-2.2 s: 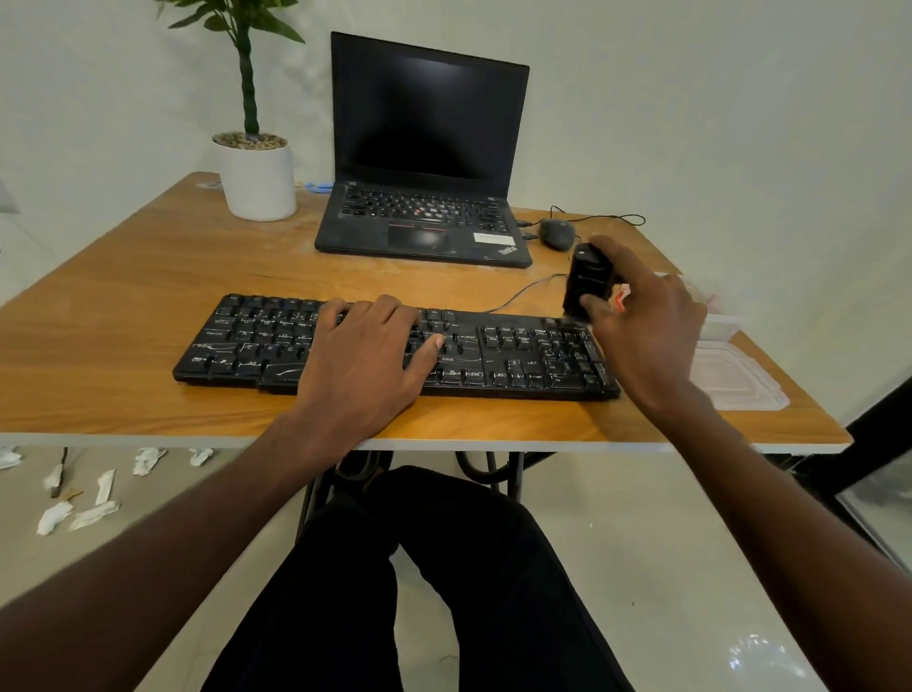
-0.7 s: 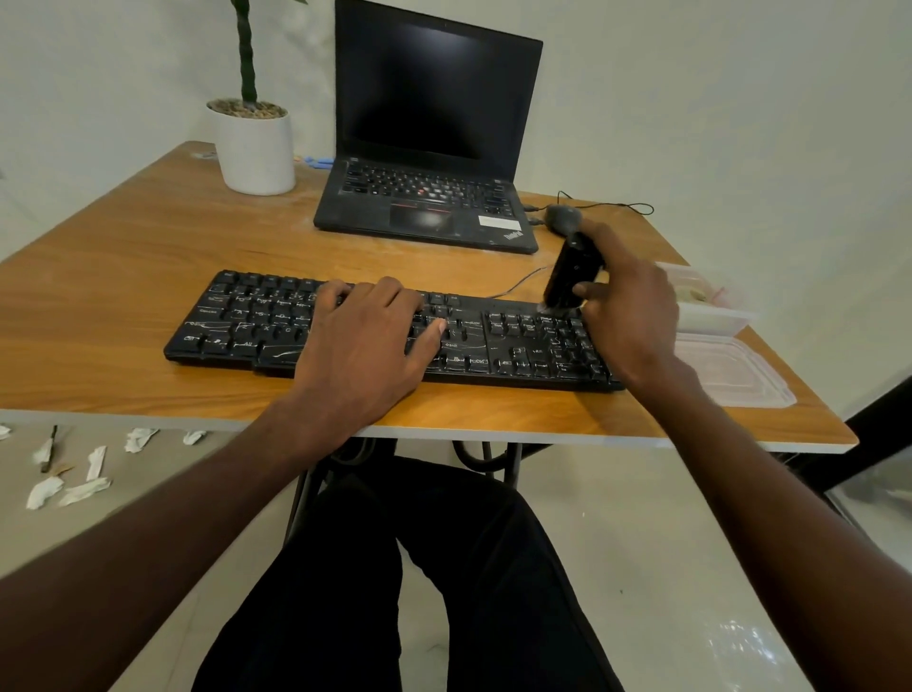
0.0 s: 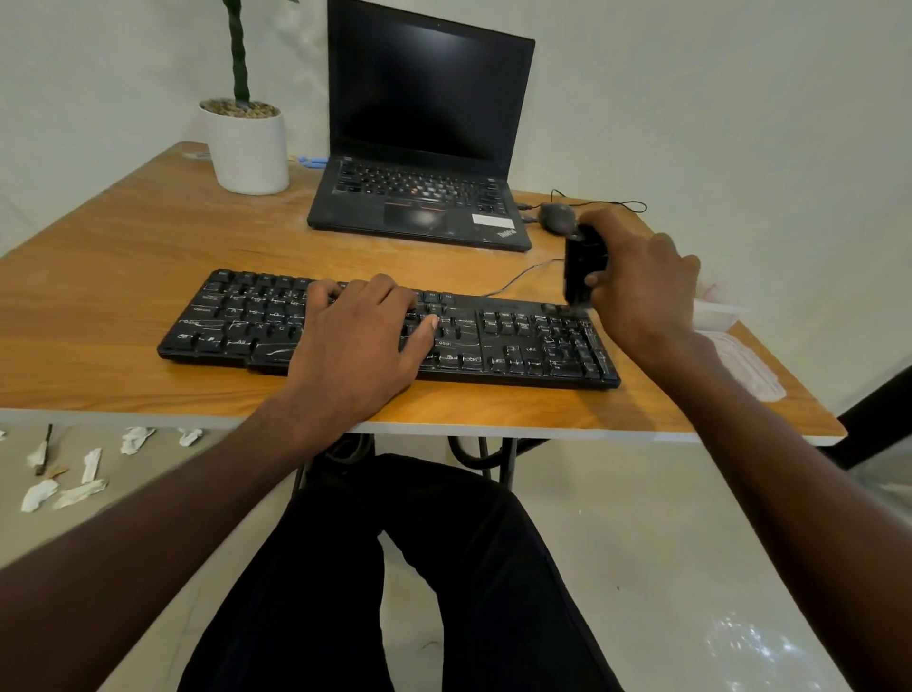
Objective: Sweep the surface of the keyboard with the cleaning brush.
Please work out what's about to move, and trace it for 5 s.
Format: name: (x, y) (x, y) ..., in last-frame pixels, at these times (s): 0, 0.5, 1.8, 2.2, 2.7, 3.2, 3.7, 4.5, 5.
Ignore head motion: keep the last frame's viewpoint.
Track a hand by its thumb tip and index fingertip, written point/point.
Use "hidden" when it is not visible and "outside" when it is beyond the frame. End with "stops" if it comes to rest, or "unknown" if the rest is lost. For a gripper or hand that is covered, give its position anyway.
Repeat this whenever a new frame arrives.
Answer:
black cleaning brush: (583, 267) (584, 265) (531, 262) (529, 250) (545, 265) (556, 259) (430, 237) (199, 224) (223, 239)
left hand: (430, 314)/(408, 302) (432, 313)/(408, 303) (435, 315)/(409, 305) (434, 316)/(408, 306) (433, 317)/(407, 306) (431, 314)/(407, 304) (241, 286)/(210, 225) (229, 362)/(209, 235) (229, 358)/(207, 238)
right hand: (600, 279)/(583, 215) (599, 276)/(594, 217) (540, 274)/(538, 217) (531, 267)/(536, 215) (569, 277)/(557, 222) (558, 273)/(576, 221) (424, 241)/(441, 169) (200, 265)/(157, 172) (232, 272)/(166, 196)

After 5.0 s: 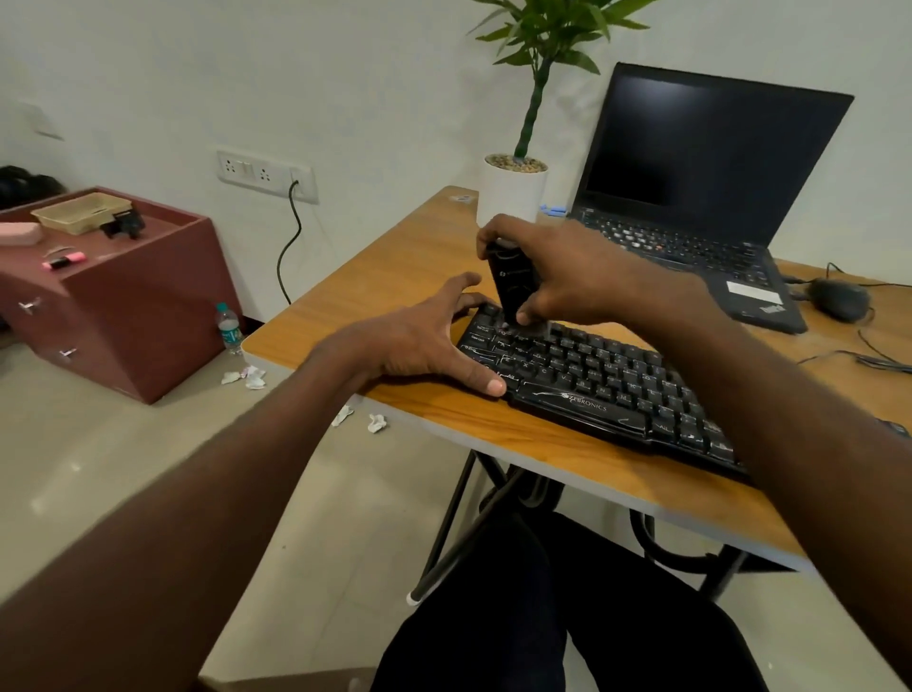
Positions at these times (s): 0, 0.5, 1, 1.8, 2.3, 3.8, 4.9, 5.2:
black cleaning brush: (514, 282) (495, 273) (497, 280) (539, 284) (600, 308) (631, 314) (584, 305) (679, 331)
right hand: (513, 311)/(483, 241) (491, 297)/(479, 231) (491, 308)/(474, 236) (535, 320)/(527, 248) (595, 328)/(567, 256) (630, 319)/(613, 258) (593, 320)/(568, 264) (675, 343)/(656, 280)

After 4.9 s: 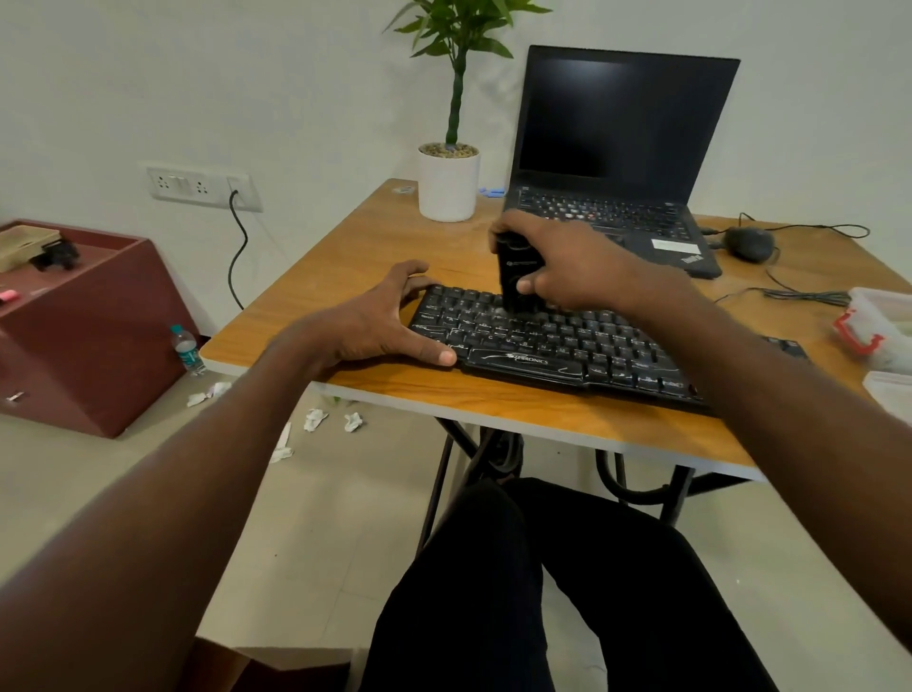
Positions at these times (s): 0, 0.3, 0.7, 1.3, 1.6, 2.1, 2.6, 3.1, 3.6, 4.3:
black cleaning brush: (517, 273) (602, 285) (616, 264) (680, 285) (625, 277) (700, 293) (753, 296) (763, 294) (810, 309) (730, 296)
left hand: (452, 361)/(435, 267) (451, 357)/(438, 270) (539, 298)/(517, 299) (530, 317)/(517, 313) (532, 317)/(517, 312) (533, 315)/(516, 313) (548, 318)/(524, 317) (560, 316)/(534, 315) (621, 338)/(590, 327) (618, 339)/(590, 329)
right hand: (528, 285)/(499, 236) (599, 296)/(576, 241) (617, 271)/(621, 198) (681, 290)/(664, 234) (623, 283)/(616, 226) (705, 298)/(681, 239) (749, 309)/(738, 234) (766, 305)/(756, 239) (777, 304)/(795, 266) (730, 286)/(729, 249)

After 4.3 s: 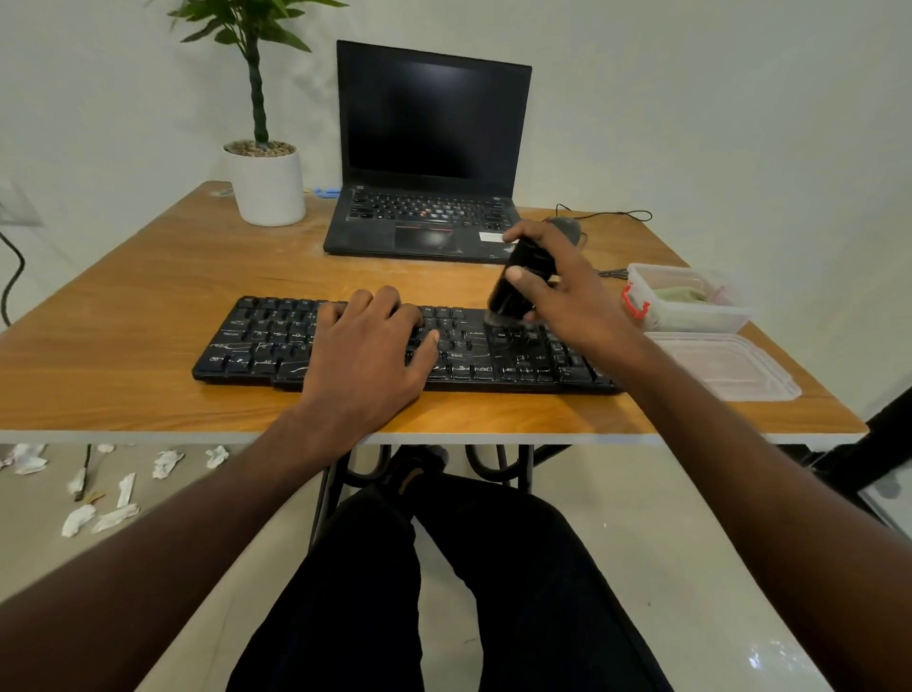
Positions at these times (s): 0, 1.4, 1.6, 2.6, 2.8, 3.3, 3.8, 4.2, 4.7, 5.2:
black cleaning brush: (519, 281) (597, 278) (596, 285) (576, 286) (600, 287) (596, 282) (600, 293) (596, 270) (470, 277) (271, 261)
left hand: (431, 333)/(410, 325) (429, 329)/(407, 323) (427, 331)/(407, 323) (427, 327)/(407, 321) (426, 329)/(406, 322) (428, 328)/(407, 324) (427, 328)/(407, 323) (430, 323)/(410, 324) (272, 319)/(260, 263) (261, 400)/(245, 270)
right hand: (516, 272)/(512, 239) (584, 288)/(580, 254) (577, 293)/(574, 260) (566, 280)/(568, 252) (578, 277)/(582, 251) (575, 272)/(572, 249) (586, 275)/(583, 256) (580, 258)/(593, 224) (454, 264)/(464, 203) (270, 271)/(258, 201)

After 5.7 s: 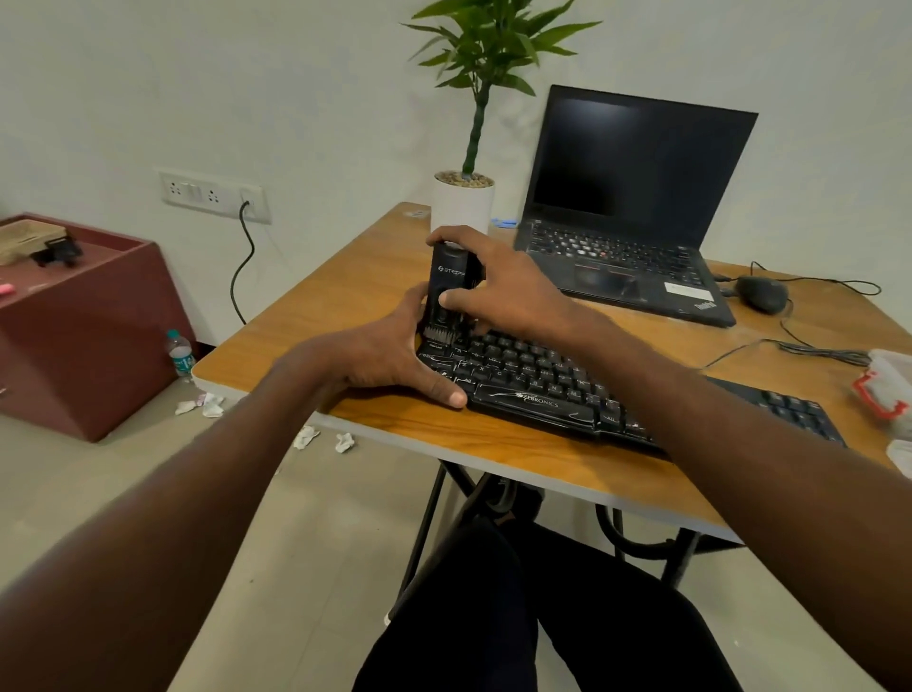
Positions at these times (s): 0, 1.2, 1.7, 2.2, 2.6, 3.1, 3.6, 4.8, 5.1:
black cleaning brush: (447, 293) (450, 284) (495, 302) (497, 309) (472, 309) (474, 308) (495, 299) (521, 313) (568, 308)
left hand: (464, 404)/(452, 285) (464, 404)/(450, 288) (460, 406)/(450, 292) (461, 404)/(448, 294) (463, 404)/(449, 296) (464, 405)/(447, 291) (473, 404)/(451, 297) (473, 416)/(458, 301) (472, 415)/(457, 303)
right hand: (448, 298)/(430, 240) (452, 299)/(432, 242) (497, 313)/(470, 268) (498, 320)/(466, 272) (478, 323)/(448, 270) (474, 317)/(444, 268) (501, 308)/(481, 256) (532, 320)/(512, 267) (569, 310)/(545, 262)

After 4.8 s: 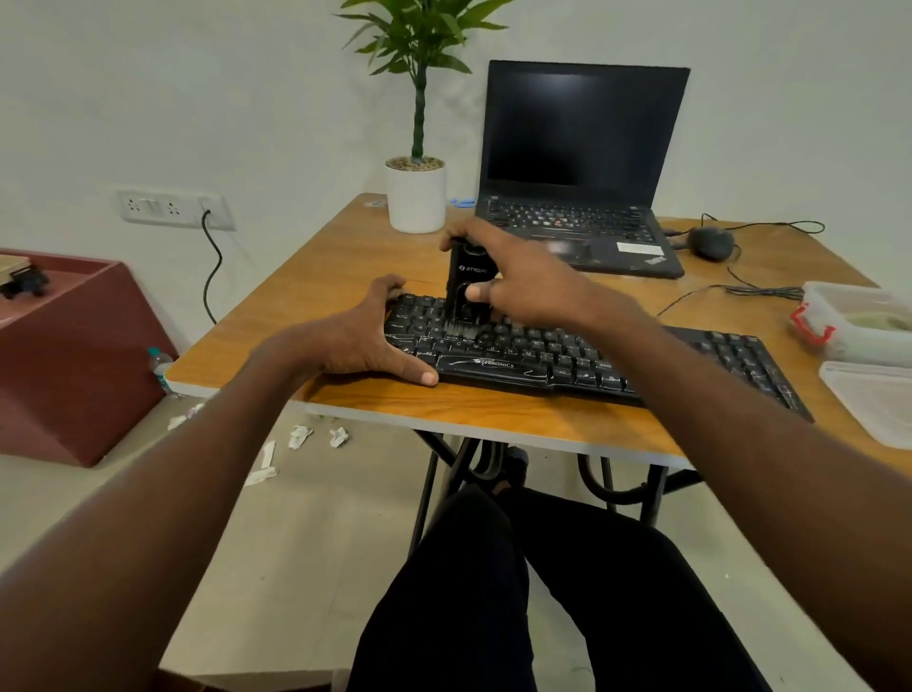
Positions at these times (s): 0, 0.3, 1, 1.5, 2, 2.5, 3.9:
black cleaning brush: (469, 284) (513, 275) (474, 286) (415, 280) (402, 281) (495, 285) (608, 295)
left hand: (433, 384)/(414, 281) (432, 383)/(414, 283) (432, 382)/(412, 283) (436, 382)/(413, 280) (435, 381)/(411, 276) (434, 384)/(413, 280) (512, 378)/(485, 285)
right hand: (479, 289)/(454, 241) (514, 276)/(487, 233) (473, 287)/(438, 253) (419, 286)/(392, 242) (410, 281)/(383, 242) (498, 289)/(472, 249) (613, 299)/(592, 246)

